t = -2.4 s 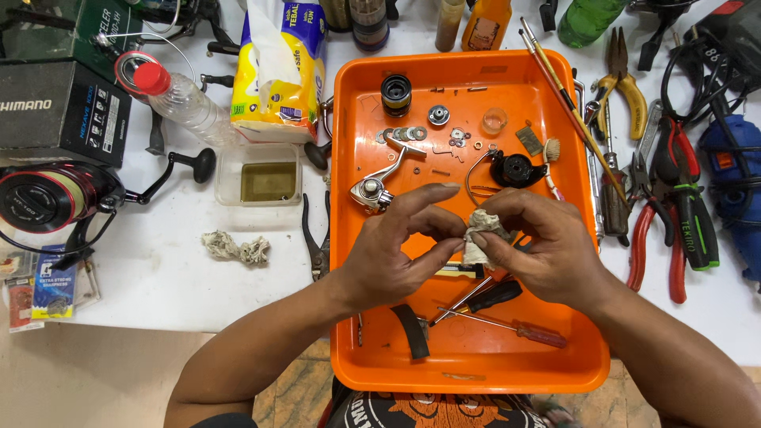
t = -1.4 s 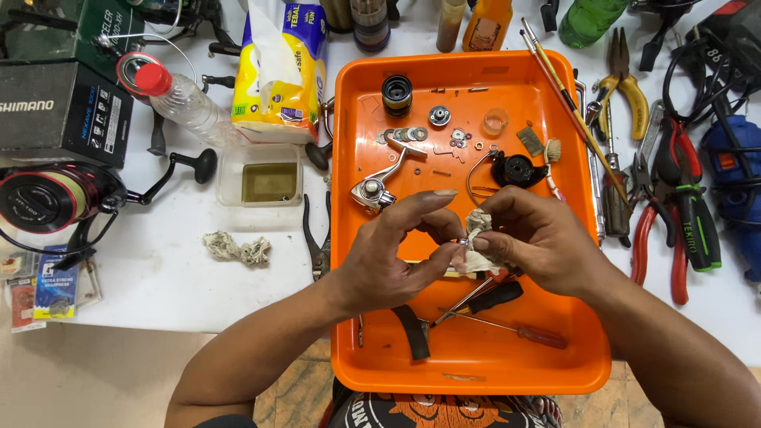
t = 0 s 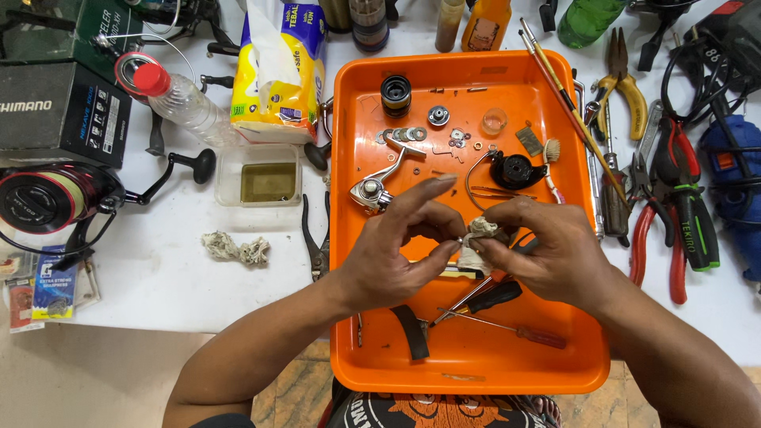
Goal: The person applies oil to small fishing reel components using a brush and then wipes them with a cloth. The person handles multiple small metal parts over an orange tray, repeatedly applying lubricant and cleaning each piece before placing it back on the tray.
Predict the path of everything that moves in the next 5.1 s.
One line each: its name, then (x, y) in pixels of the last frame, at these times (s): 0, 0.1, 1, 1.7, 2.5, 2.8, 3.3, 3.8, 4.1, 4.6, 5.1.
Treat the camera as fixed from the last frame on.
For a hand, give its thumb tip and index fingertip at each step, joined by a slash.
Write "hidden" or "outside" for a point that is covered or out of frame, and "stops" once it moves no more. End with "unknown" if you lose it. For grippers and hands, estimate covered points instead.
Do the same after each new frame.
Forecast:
crumpled stained white cloth: (477, 241) (477, 239) (474, 244) (485, 240) (490, 230) (485, 230) (484, 232) (483, 240) (481, 240) (481, 239) (489, 239)
left hand: (454, 243)/(449, 175) (454, 241)/(445, 171) (453, 241)/(455, 180) (454, 239)/(450, 179) (454, 238)/(459, 193) (455, 241)/(464, 201) (455, 239)/(443, 167) (457, 243)/(451, 175) (456, 241)/(444, 160) (456, 240)/(449, 164) (463, 247)/(459, 175)
right hand: (479, 242)/(482, 219) (482, 237)/(479, 214) (474, 241)/(476, 215) (484, 237)/(481, 214) (479, 243)/(479, 210) (484, 236)/(486, 205) (473, 240)/(463, 221) (468, 245)/(461, 231) (470, 248)/(460, 237) (466, 247)/(460, 230) (471, 236)/(464, 223)

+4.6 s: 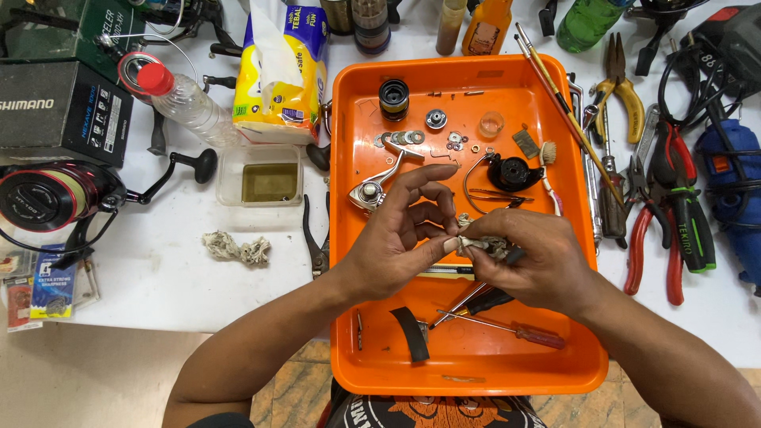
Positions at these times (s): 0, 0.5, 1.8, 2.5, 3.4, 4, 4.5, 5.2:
left hand: (456, 241)/(451, 165) (463, 248)/(460, 177) (459, 241)/(464, 187) (456, 235)/(450, 193) (465, 243)/(465, 225) (459, 241)/(454, 198) (450, 225)/(445, 194) (461, 245)/(464, 232)
right hand: (466, 248)/(461, 231) (472, 237)/(465, 224) (476, 232)/(474, 212) (473, 239)/(474, 223) (476, 235)/(482, 216) (472, 236)/(473, 224) (472, 239)/(478, 227) (478, 237)/(481, 226)

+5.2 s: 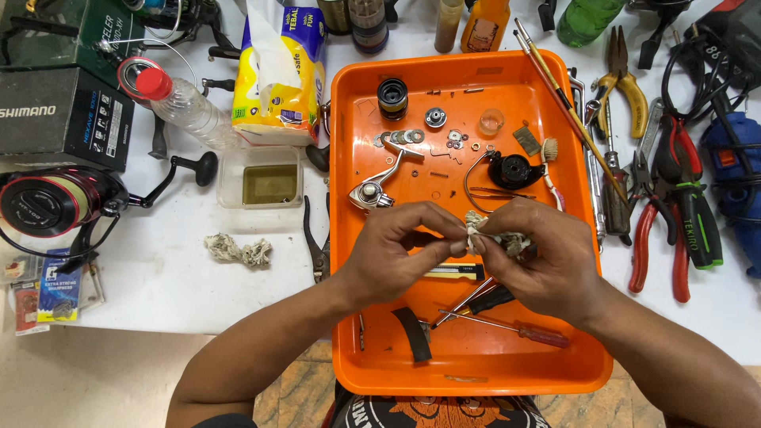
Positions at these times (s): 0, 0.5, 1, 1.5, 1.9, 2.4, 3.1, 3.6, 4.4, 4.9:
crumpled stained white cloth: (495, 238) (493, 239) (497, 233) (493, 239) (491, 239) (505, 224) (503, 233) (496, 233) (503, 250) (507, 245)
tiny silver metal reel part: (467, 241) (463, 235) (451, 226) (463, 237) (462, 240) (454, 222) (466, 237) stops
left hand: (459, 245)/(462, 232) (458, 239)/(459, 229) (446, 227)/(454, 212) (454, 240)/(455, 201) (458, 243)/(457, 202) (454, 228)/(461, 208) (468, 248)/(473, 228) (463, 244)/(465, 222) stops
right hand: (476, 236)/(478, 226) (472, 240)/(476, 234) (483, 238)/(489, 218) (477, 241)/(479, 230) (474, 236)/(477, 227) (487, 227)/(485, 208) (477, 232)/(478, 222) (473, 235)/(475, 212) (473, 239)/(468, 235) (475, 233)/(469, 230)

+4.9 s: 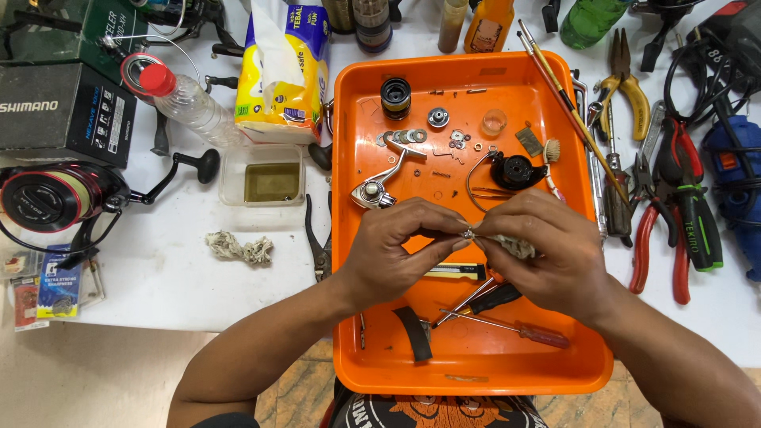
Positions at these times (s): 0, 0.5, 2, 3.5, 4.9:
crumpled stained white cloth: (510, 245) (514, 235) (513, 239) (513, 237) (507, 204)
tiny silver metal reel part: (468, 234) (467, 236) (463, 237) (466, 240) (451, 228)
left hand: (464, 243)/(467, 227) (466, 244)/(474, 222) (466, 239)/(473, 229) (463, 239)/(468, 235) (457, 235)/(450, 235)
right hand: (478, 232)/(472, 229) (478, 240)/(477, 231) (481, 237)/(475, 235) (480, 237)/(477, 233) (486, 199)/(472, 186)

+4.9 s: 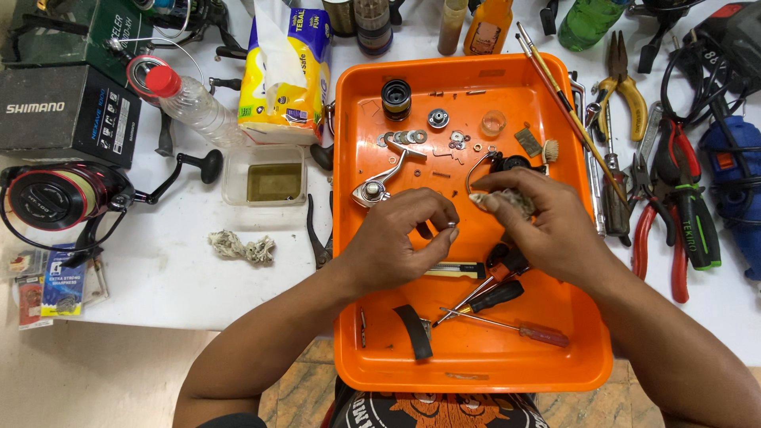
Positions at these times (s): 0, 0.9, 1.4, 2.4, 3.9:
crumpled stained white cloth: (507, 202) (529, 191) (521, 220) (481, 218) (517, 213)
tiny silver metal reel part: (452, 226) (431, 190) (424, 187) hidden hidden
left hand: (458, 232)/(451, 233) (426, 195)/(427, 187) (418, 186)/(416, 178) (446, 241)/(458, 231) (500, 216)/(503, 225)
right hand: (486, 197)/(473, 184) (516, 183)/(511, 174) (495, 221)/(494, 206) (474, 231)/(466, 189) (591, 278)/(538, 120)

